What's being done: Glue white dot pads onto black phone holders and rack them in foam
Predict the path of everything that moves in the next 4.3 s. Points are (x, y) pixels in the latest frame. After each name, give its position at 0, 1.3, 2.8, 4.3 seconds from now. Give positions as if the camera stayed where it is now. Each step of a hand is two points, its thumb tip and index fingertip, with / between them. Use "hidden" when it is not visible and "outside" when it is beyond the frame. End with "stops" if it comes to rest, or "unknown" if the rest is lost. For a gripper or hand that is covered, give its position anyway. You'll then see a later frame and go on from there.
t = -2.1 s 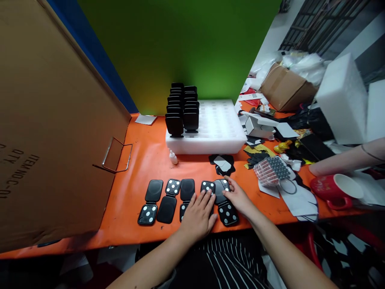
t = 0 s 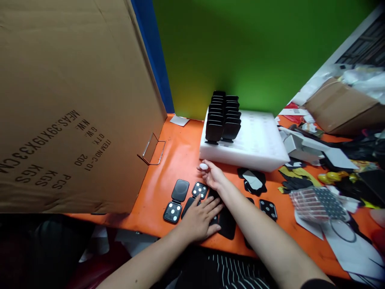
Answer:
small white glue bottle: (203, 167) (210, 179) (188, 196) (224, 204)
left hand: (222, 228)/(225, 205) (195, 230)/(200, 226) (178, 192)/(183, 185) (172, 188)/(177, 181)
right hand: (207, 160)/(204, 162) (205, 176)/(203, 181) (180, 195)/(180, 197) (220, 198)/(217, 201)

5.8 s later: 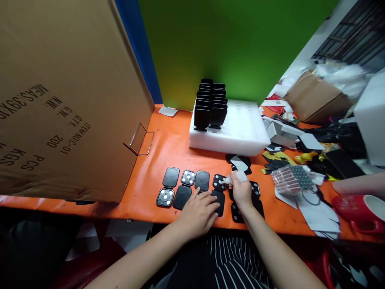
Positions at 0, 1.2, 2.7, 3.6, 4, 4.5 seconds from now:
small white glue bottle: (237, 177) (261, 206) (277, 188) (273, 180) (242, 170) (186, 153)
left hand: (217, 214)/(222, 206) (230, 208)/(243, 195) (230, 205)/(241, 196) (228, 205)/(241, 197) (162, 173)/(161, 168) (180, 181)/(171, 171)
right hand: (233, 173)/(230, 175) (254, 201)/(251, 200) (272, 183)/(269, 185) (269, 176)/(267, 177) (242, 169)/(241, 168) (188, 150)/(185, 149)

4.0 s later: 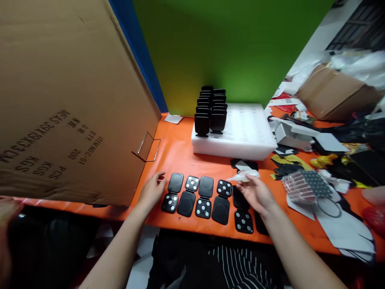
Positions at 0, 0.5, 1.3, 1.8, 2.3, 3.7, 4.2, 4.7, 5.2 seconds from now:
small white glue bottle: (245, 176) (189, 158) stops
black hinged phone holder: (189, 192) (189, 192) (189, 192) (191, 193) (170, 186) (189, 191) stops
left hand: (166, 179)/(166, 174) (183, 187)/(175, 177) (177, 189)/(176, 179) (192, 196)/(187, 194) (175, 190)/(174, 196) (158, 188)/(155, 188) (169, 186)/(164, 185) (162, 187)/(163, 184) (165, 190)/(168, 181)
right hand: (245, 174)/(244, 174) (191, 156)/(188, 155) (200, 184)/(197, 186) (212, 201)/(207, 201) (195, 210)/(187, 215) (288, 273)/(284, 268) (289, 279)/(287, 270) unknown

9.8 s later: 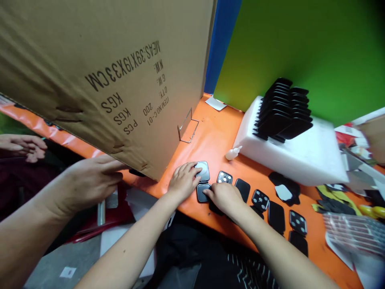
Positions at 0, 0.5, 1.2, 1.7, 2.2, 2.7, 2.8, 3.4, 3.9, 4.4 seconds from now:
thin black square pad: hidden hidden hidden (286, 191) (277, 209) (267, 226) (261, 224) (244, 212) (242, 193) (226, 180)
thin black square pad: hidden hidden hidden hidden hidden (259, 220) (254, 220) (235, 210) (226, 203) (229, 203)
left hand: (200, 178)/(203, 170) (199, 177)/(203, 167) (198, 175)/(202, 167) (197, 176)/(199, 168) (241, 217)/(244, 207) (257, 223)/(253, 219) (254, 224)/(249, 219) (233, 212)/(233, 210) (224, 204)/(224, 205) (224, 203)/(230, 197)
right hand: (207, 190)/(214, 194) (199, 214)/(197, 197) (220, 200)/(214, 190) (282, 193)/(284, 189) (289, 211)/(280, 207) (275, 220)/(272, 229) (271, 220)/(268, 229) (251, 209)/(248, 216) (248, 191)/(245, 194) (232, 177)/(229, 178)

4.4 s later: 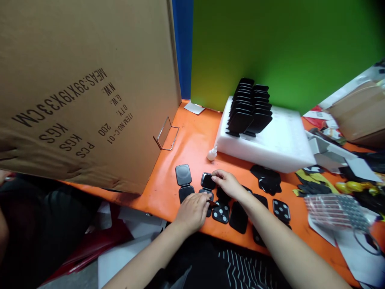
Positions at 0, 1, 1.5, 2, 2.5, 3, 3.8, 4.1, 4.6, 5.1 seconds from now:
thin black square pad: (212, 203) (213, 202) (213, 203) (213, 200) (228, 196) (222, 211) stops
left hand: (207, 204)/(213, 197) (208, 202)/(213, 195) (207, 202)/(213, 195) (208, 203)/(213, 195) (208, 204)/(212, 200) (219, 223)/(224, 192) (220, 221)/(224, 191) (220, 222)/(225, 191) (217, 219)/(224, 200) (208, 207)/(212, 195)
right hand: (214, 177)/(212, 178) (213, 176)/(210, 177) (212, 176)/(210, 177) (215, 199)/(209, 197) (234, 193)/(229, 193) (225, 204)/(223, 208) (223, 204)/(220, 202) (236, 205)/(229, 200) (242, 203)/(230, 197) (213, 189)/(204, 181)

